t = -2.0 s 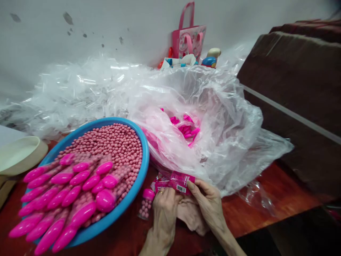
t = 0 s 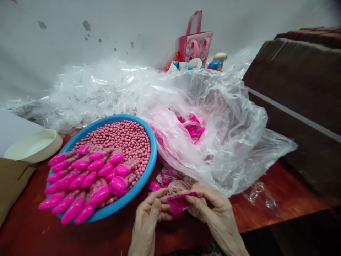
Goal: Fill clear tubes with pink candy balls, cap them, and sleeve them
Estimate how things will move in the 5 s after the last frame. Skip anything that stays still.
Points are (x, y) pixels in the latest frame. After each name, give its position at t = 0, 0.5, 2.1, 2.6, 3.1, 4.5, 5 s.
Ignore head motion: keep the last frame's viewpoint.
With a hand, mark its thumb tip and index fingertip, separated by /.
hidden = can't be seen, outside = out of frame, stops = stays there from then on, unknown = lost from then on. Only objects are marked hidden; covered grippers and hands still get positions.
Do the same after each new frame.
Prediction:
clear candy tube with pink cap: (154, 188) (154, 188) (154, 188) (154, 188) (154, 188) hidden (205, 195)
pink printed sleeve: (181, 203) (174, 205) hidden hidden (159, 210) (157, 202) (167, 174)
large plastic bag of pink caps: (204, 128) (204, 128) (186, 110) (181, 107) (174, 103) stops
left hand: (162, 196)/(168, 191) (169, 209)/(170, 210) unknown
right hand: (186, 195)/(183, 200) (185, 223)/(182, 191) (173, 141)/(174, 134) unknown

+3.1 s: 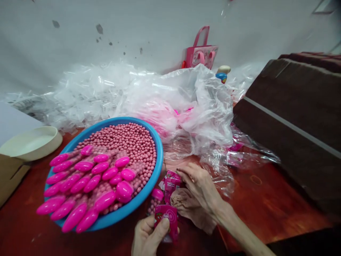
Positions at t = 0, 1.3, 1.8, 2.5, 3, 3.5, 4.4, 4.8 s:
clear candy tube with pink cap: (155, 201) hidden (216, 207) (223, 190) (199, 231) (203, 233) (202, 225) (203, 223)
pink printed sleeve: (166, 221) (167, 211) (175, 182) (186, 202) (177, 186) (181, 185) (186, 193) (186, 192)
left hand: (169, 216)/(172, 225) (167, 207)/(168, 208) (178, 178)/(180, 176) (195, 205)/(190, 199) (178, 184)/(181, 186) (181, 181)/(184, 180) (192, 188)/(196, 192) (190, 194)/(194, 200)

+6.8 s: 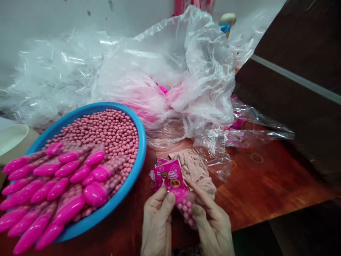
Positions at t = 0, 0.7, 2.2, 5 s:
pink printed sleeve: (173, 178) (171, 179) (164, 184) hidden
left hand: (176, 190)/(177, 184) (174, 194)/(179, 194) (165, 190)/(174, 193) unknown
right hand: (187, 200)/(184, 179) (186, 202)/(187, 186) (179, 200)/(173, 197) unknown

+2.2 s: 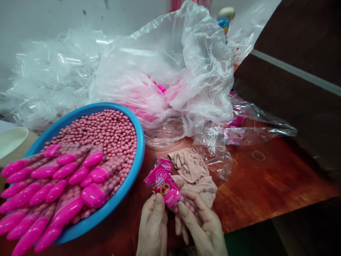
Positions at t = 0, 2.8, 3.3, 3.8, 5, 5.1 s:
clear candy tube with pink cap: (180, 205) hidden hidden (172, 207) (179, 171) (179, 171)
pink printed sleeve: (163, 184) hidden hidden (157, 193) (159, 192) (165, 192)

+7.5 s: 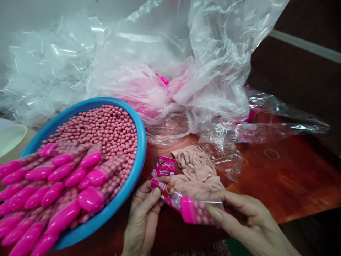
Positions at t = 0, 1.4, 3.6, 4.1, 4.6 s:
clear candy tube with pink cap: hidden (194, 206) (180, 201) (184, 209) (184, 200)
pink printed sleeve: (167, 195) (166, 195) (157, 184) (162, 183) (162, 178)
left hand: (161, 185)/(160, 180) (170, 199)/(174, 183) (172, 185)/(175, 175) (171, 194)/(184, 197) (173, 185)/(186, 191)

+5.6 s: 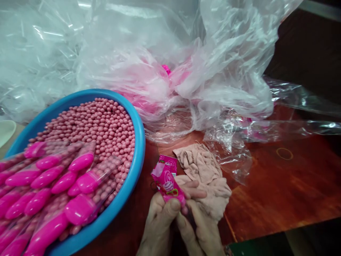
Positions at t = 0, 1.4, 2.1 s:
clear candy tube with pink cap: (184, 208) (189, 216) hidden
left hand: (177, 196)/(185, 208) (183, 201)/(192, 190) (174, 198)/(188, 193)
right hand: (184, 218)/(175, 200) (182, 218)/(175, 219) unknown

